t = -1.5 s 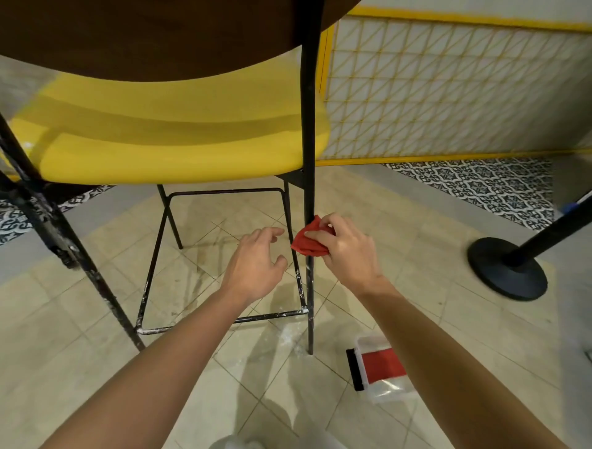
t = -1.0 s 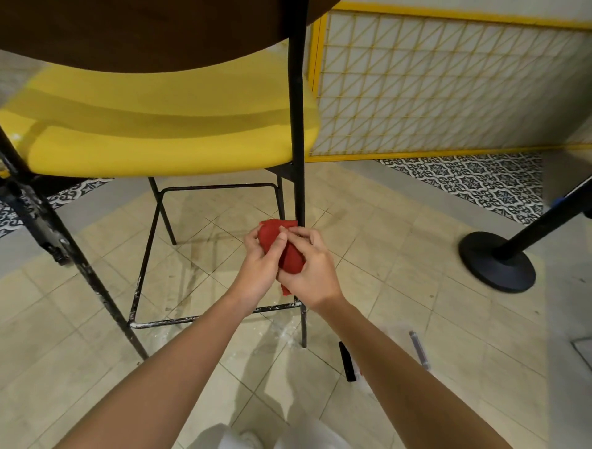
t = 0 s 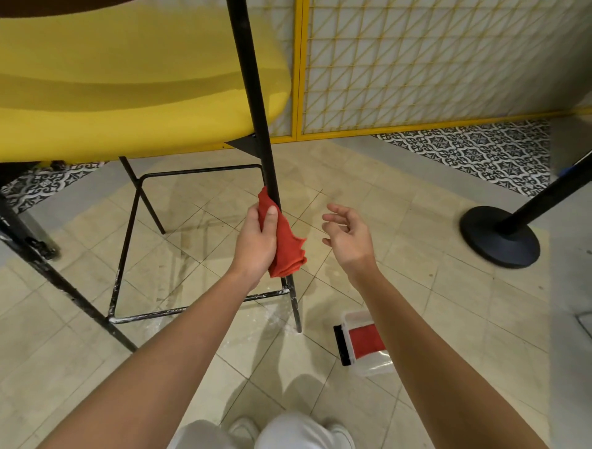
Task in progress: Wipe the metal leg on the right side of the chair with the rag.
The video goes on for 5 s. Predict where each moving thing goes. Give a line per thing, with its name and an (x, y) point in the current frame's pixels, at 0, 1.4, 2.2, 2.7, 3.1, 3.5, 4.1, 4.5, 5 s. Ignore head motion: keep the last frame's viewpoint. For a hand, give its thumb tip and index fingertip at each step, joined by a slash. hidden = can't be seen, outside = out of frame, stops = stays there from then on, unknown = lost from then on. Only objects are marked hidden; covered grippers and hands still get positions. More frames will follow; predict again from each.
red rag: (284, 241) (278, 226) (281, 214) (277, 223) (258, 247) (277, 264) (290, 262) (293, 271) (287, 289)
left hand: (273, 203)/(277, 203) (284, 241)/(284, 228) (282, 229)/(286, 223) (269, 255)/(278, 246) (252, 212)/(250, 205) (271, 229)/(286, 239) (268, 230)/(285, 231) (272, 242)/(277, 244) (281, 261)/(273, 260)
right hand: (327, 224)/(327, 205) (318, 236)/(302, 215) (324, 216)/(307, 213) (323, 218)/(300, 222) (315, 205)/(289, 213) (315, 198)/(287, 201) (314, 209)/(286, 218) (307, 240)/(298, 237) (313, 241)/(302, 240)

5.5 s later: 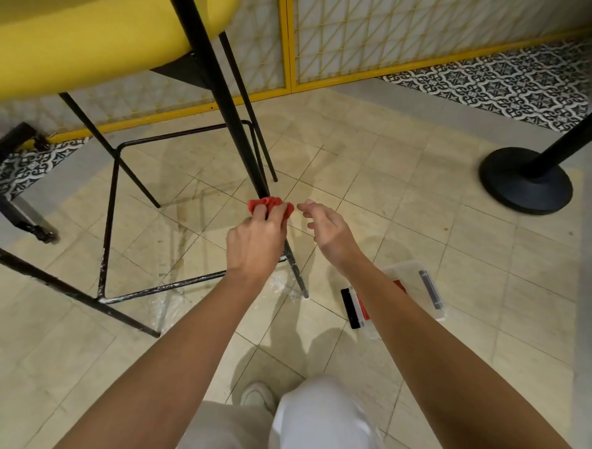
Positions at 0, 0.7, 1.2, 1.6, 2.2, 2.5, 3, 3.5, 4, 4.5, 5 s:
red rag: (271, 206) (264, 200) (242, 220) (259, 218) (264, 224) (279, 244) (289, 244) (274, 253) (277, 240) (280, 226) (289, 244)
left hand: (283, 222)/(275, 212) (263, 215)/(269, 198) (222, 191)/(220, 183) (261, 179)/(273, 202) (251, 185)/(273, 193) (257, 214)/(278, 220) (257, 221)/(280, 218) (269, 234)/(264, 231) (290, 252)/(284, 230) (287, 246)/(285, 225) (283, 268)/(292, 246)
right hand: (309, 202)/(295, 202) (301, 204)/(284, 208) (307, 186)/(285, 194) (312, 188)/(290, 194) (313, 201)/(292, 202) (301, 204)/(281, 208) (309, 211)/(290, 214) (311, 217)/(294, 219) (313, 222)/(296, 224) (314, 219)/(297, 224) (322, 225)/(304, 230)

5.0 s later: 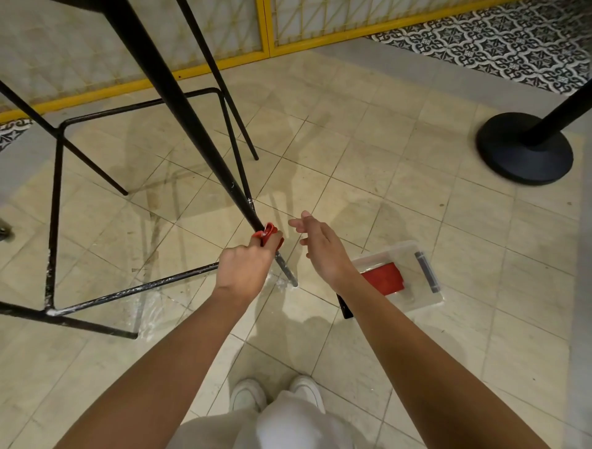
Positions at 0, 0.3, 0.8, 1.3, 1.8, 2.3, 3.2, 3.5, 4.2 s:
red rag: (269, 234) (266, 232) (293, 274) (274, 251) (240, 219) (249, 226) (269, 249) (263, 244) (284, 266)
left hand: (264, 263)/(272, 237) (272, 250)/(277, 226) (295, 255)/(282, 218) (267, 253)/(249, 225) (210, 202)/(194, 192) (200, 207)/(187, 197) (221, 208)/(221, 202) (220, 210)/(220, 204) (237, 239)/(240, 230)
right hand: (306, 212)/(285, 219) (308, 217)/(291, 223) (285, 252)/(299, 240) (263, 238)/(288, 213) (230, 194)/(243, 174) (245, 209)/(248, 192) (261, 241)/(258, 224) (257, 232)/(252, 215) (276, 249)/(281, 236)

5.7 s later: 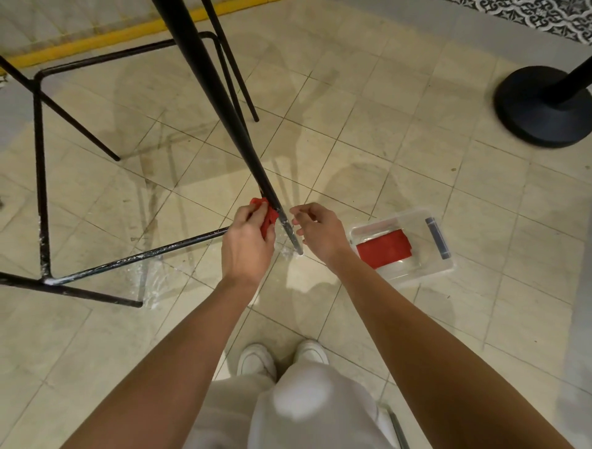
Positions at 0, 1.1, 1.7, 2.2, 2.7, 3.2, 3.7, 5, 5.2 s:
red rag: (265, 215) (268, 222) (271, 234) (254, 237) (262, 213) (262, 210) (259, 213) (264, 170) (265, 180)
left hand: (269, 223)/(265, 199) (273, 236)/(272, 221) (268, 251)/(276, 237) (255, 242)/(255, 228) (265, 212)/(270, 206) (273, 212)/(268, 205) (265, 214)/(264, 205) (261, 177)/(269, 163) (263, 189)/(274, 175)
right hand: (299, 209)/(290, 209) (306, 213)/(296, 214) (301, 217)/(296, 198) (305, 216)/(298, 200) (295, 213)/(290, 198) (292, 212)/(290, 199) (295, 213)/(291, 202) (279, 175)/(274, 171) (287, 170)/(281, 167)

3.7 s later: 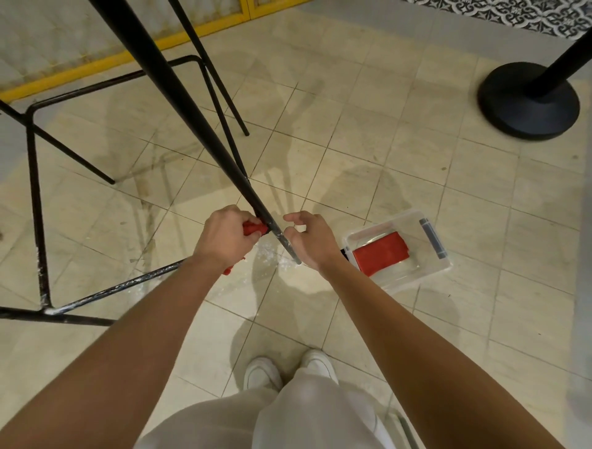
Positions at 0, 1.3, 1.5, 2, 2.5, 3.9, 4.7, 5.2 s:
red rag: (253, 229) (254, 186) (256, 196) (248, 173) (248, 176) (256, 210) (277, 226) (252, 217)
left hand: (258, 229)/(257, 220) (253, 193)/(259, 179) (255, 205)/(265, 190) (247, 171)/(251, 159) (251, 173)/(255, 161) (256, 207)/(271, 196) (280, 239)/(289, 221) (257, 234)/(275, 215)
right hand: (287, 227)/(283, 216) (269, 191)/(265, 187) (276, 185)/(271, 182) (273, 187)/(270, 184) (276, 186)/(270, 183) (294, 204)/(285, 205) (305, 221)/(296, 221) (309, 229)/(299, 232)

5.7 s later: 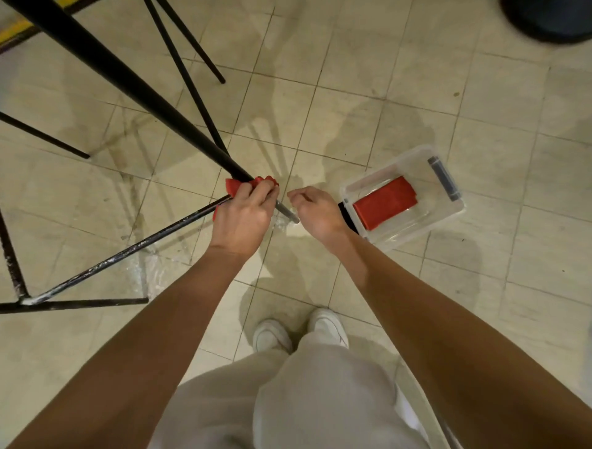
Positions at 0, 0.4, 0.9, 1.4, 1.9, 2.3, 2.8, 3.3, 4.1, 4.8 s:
red rag: (247, 187) (250, 194) (279, 218) (256, 208) (257, 205) (257, 203) (264, 196) (261, 202) (263, 202) (273, 200)
left hand: (255, 201)/(269, 189) (256, 220)/(271, 196) (280, 239)/(262, 197) (233, 170)/(204, 145) (231, 156)/(229, 147) (234, 158)/(230, 149) (234, 158)/(231, 150) (238, 162)/(229, 153) (236, 178)/(228, 172) (246, 178)/(235, 168)
right hand: (295, 193)/(287, 195) (299, 202)/(291, 203) (284, 211)/(287, 200) (246, 208)/(269, 193) (253, 197)/(264, 179) (259, 191)/(260, 178) (278, 165)/(255, 181) (271, 169)/(255, 178) (266, 191)/(264, 191) (272, 182)/(279, 182)

